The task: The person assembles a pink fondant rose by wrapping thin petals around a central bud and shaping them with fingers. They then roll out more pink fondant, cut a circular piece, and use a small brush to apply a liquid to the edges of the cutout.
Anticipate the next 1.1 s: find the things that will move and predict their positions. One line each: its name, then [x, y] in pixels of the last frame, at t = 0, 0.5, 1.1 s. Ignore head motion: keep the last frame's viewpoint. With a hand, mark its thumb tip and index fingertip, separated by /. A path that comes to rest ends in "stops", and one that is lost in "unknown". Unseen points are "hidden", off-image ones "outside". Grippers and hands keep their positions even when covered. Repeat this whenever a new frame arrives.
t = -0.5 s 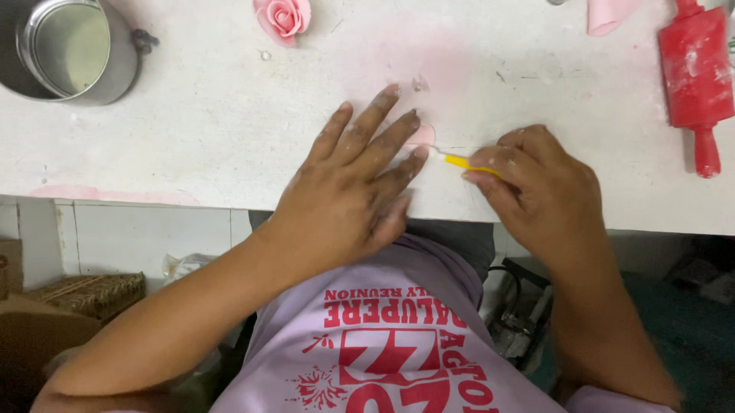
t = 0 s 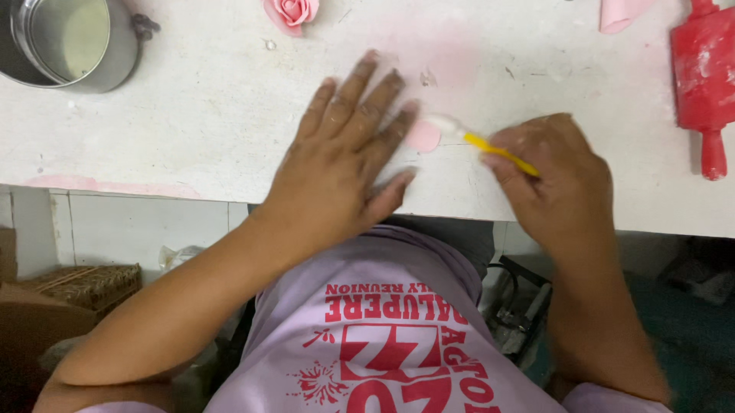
yellow-handled tool with white tip: [482, 143] [476, 162] [480, 137]
left hand: [414, 176]/[419, 104] [425, 211]/[438, 142] [444, 197]/[442, 123]
right hand: [486, 155]/[492, 148] [488, 174]/[485, 154] [496, 145]/[489, 125]

